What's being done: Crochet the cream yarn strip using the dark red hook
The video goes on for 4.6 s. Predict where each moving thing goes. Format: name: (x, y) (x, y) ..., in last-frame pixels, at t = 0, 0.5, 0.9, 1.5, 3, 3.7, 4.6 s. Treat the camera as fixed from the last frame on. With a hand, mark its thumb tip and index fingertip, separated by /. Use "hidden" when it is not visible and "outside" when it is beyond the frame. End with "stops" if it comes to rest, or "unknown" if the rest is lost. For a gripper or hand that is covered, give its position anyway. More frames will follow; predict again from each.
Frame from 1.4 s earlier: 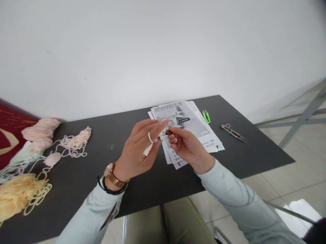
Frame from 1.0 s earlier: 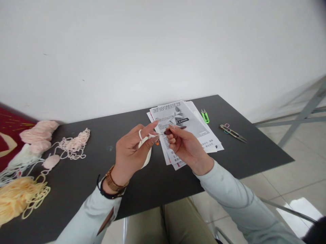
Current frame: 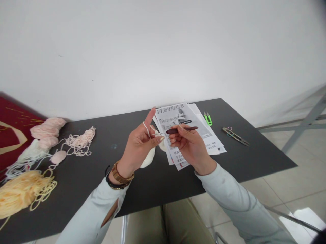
dark red crochet hook: (178, 130) (168, 133) (168, 132) (173, 133) (177, 140) (178, 134) (187, 135)
cream crocheted strip: (162, 143) (156, 134) (156, 132) (159, 145) (158, 137) (160, 139) (158, 153)
left hand: (164, 137)/(154, 110) (157, 136)/(149, 121) (156, 136)/(148, 121) (159, 138)/(163, 120) (158, 133)/(153, 115) (155, 133)/(148, 112) (155, 143)/(156, 121)
right hand: (177, 127)/(172, 128) (169, 129)/(168, 130) (169, 128)/(168, 129) (171, 129)/(167, 132) (173, 140)/(172, 136) (181, 134)/(178, 130) (190, 132)/(186, 132)

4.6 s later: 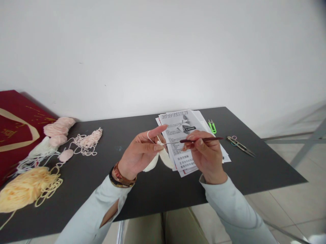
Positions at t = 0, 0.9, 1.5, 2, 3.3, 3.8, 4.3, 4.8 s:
dark red crochet hook: (194, 141) (181, 137) (186, 136) (195, 137) (202, 151) (196, 168) (184, 165) (184, 155)
cream crocheted strip: (166, 157) (170, 150) (173, 149) (174, 152) (176, 147) (173, 144) (169, 140) (169, 138)
left hand: (163, 147)/(165, 127) (171, 143)/(174, 135) (174, 145)/(172, 130) (175, 146)/(172, 130) (173, 144)/(168, 128) (170, 142)/(164, 128) (167, 139)/(157, 123) (165, 140)/(153, 123)
right hand: (197, 139)/(193, 138) (184, 134)/(178, 136) (189, 133)/(183, 135) (197, 133)/(191, 137) (196, 150)/(190, 147) (183, 163)/(180, 157) (174, 162)/(172, 154) (177, 154)/(174, 149)

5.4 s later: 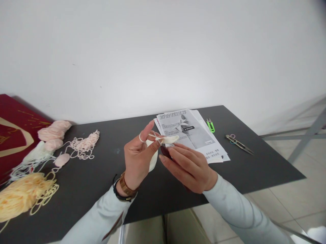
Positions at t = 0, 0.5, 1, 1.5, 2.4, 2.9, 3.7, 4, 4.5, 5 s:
dark red crochet hook: (166, 152) (178, 156) (186, 151) (197, 139) (201, 145) (199, 144) (173, 157) (168, 155) (186, 152) (184, 155)
cream crocheted strip: (170, 140) (168, 140) (166, 143) (169, 154) (161, 170) (163, 166) (160, 146) (167, 137) (171, 131) (169, 130)
left hand: (161, 140)/(151, 122) (162, 141)/(154, 122) (163, 141)/(156, 122) (165, 146)/(162, 124) (164, 155)/(169, 133) (167, 155)/(169, 132) (161, 135)/(161, 127) (158, 133)/(155, 120) (160, 137)/(152, 117) (160, 138)/(148, 118)
right hand: (172, 166)/(163, 159) (178, 161)/(167, 154) (179, 150)/(176, 146) (191, 138)/(187, 137) (196, 147)/(191, 148) (195, 144)/(191, 143) (174, 164)/(166, 159) (171, 165)/(163, 159) (181, 151)/(178, 146) (178, 155)/(174, 151)

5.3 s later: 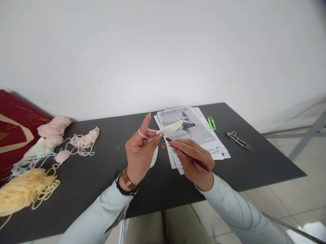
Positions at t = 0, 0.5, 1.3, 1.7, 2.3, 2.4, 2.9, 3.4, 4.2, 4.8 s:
dark red crochet hook: (183, 151) (192, 142) (190, 151) (177, 156) (180, 150) (181, 142) (177, 153) (183, 148) (196, 141) (193, 145)
cream crocheted strip: (171, 128) (172, 131) (166, 137) (165, 130) (171, 135) (170, 133) (172, 136) (172, 135) (172, 144) (170, 138)
left hand: (162, 136)/(149, 115) (162, 137)/(150, 116) (166, 137)/(163, 120) (162, 134)/(150, 115) (164, 136)/(153, 116) (165, 138)/(152, 115) (162, 136)/(152, 114) (164, 136)/(151, 114) (167, 141)/(160, 115) (166, 141)/(162, 120)
right hand: (177, 151)/(173, 145) (186, 141)/(185, 136) (182, 148)/(176, 146) (174, 157)/(166, 151) (175, 151)/(172, 145) (177, 145)/(175, 139) (177, 161)/(167, 156) (180, 150)/(178, 145) (191, 140)/(189, 136) (183, 143)/(180, 140)

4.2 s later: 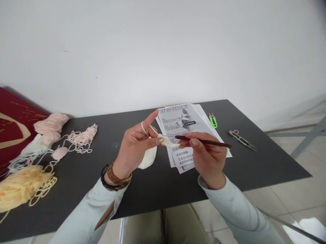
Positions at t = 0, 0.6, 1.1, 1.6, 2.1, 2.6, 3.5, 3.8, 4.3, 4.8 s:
dark red crochet hook: (196, 140) (193, 144) (197, 140) (183, 135) (184, 136) (184, 134) (180, 154) (186, 145) (188, 140) (191, 140)
cream crocheted strip: (170, 143) (168, 137) (165, 155) (174, 148) (172, 148) (173, 144) (165, 142) (169, 145) (169, 145) (168, 149)
left hand: (165, 139)/(158, 112) (165, 139)/(161, 117) (164, 150)/(170, 127) (167, 146)/(167, 124) (166, 143)/(173, 132) (169, 142)/(163, 117) (165, 136)/(162, 118) (164, 140)/(162, 116) (161, 139)/(156, 113) (159, 141)/(155, 115)
right hand: (191, 139)/(188, 135) (182, 142)/(179, 138) (189, 139)/(184, 139) (183, 130)/(178, 132) (182, 132)/(177, 134) (183, 131)/(179, 131) (177, 155)/(166, 150) (180, 145)/(178, 143) (190, 141)/(187, 138) (193, 140)/(190, 138)

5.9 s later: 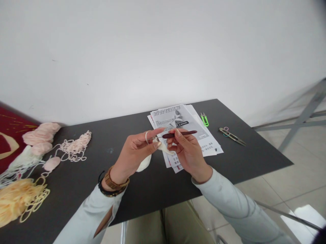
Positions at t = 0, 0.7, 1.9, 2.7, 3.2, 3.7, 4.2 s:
dark red crochet hook: (176, 134) (170, 138) (162, 133) (160, 132) (161, 131) (162, 130) (165, 129)
cream crocheted strip: (166, 149) (159, 152) (152, 151) (153, 146) (152, 147) (153, 145) (153, 139)
left hand: (161, 144)/(162, 130) (158, 142)/(157, 129) (154, 137)/(154, 126) (153, 136)/(154, 125) (154, 136)/(154, 124) (156, 137)/(153, 118) (159, 139)/(157, 126)
right hand: (176, 131)/(171, 132) (171, 135)/(165, 135) (158, 132)/(155, 131) (160, 130)/(157, 129) (161, 129)/(158, 128) (159, 129)/(157, 127) (161, 127)/(159, 125)

